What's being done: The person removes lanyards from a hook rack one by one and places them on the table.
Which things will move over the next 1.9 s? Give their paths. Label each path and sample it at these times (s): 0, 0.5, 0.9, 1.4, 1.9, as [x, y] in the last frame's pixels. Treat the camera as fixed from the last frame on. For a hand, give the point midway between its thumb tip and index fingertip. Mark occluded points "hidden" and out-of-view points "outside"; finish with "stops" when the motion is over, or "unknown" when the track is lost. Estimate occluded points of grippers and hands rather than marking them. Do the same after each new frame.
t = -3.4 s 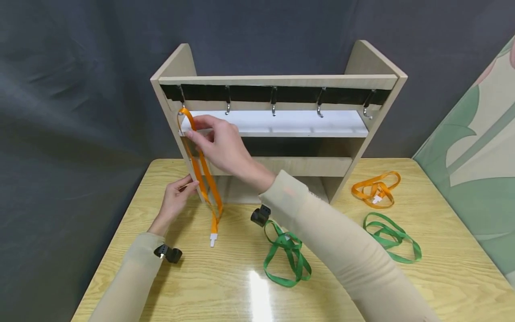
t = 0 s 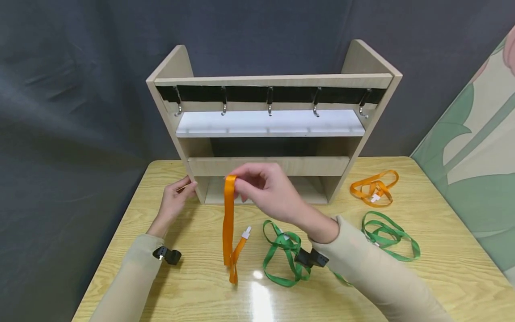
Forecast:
orange lanyard: [229, 233] [224, 253] [222, 255] [218, 260] hidden
right hand: [235, 183] [241, 215] [241, 227] [241, 253] unknown

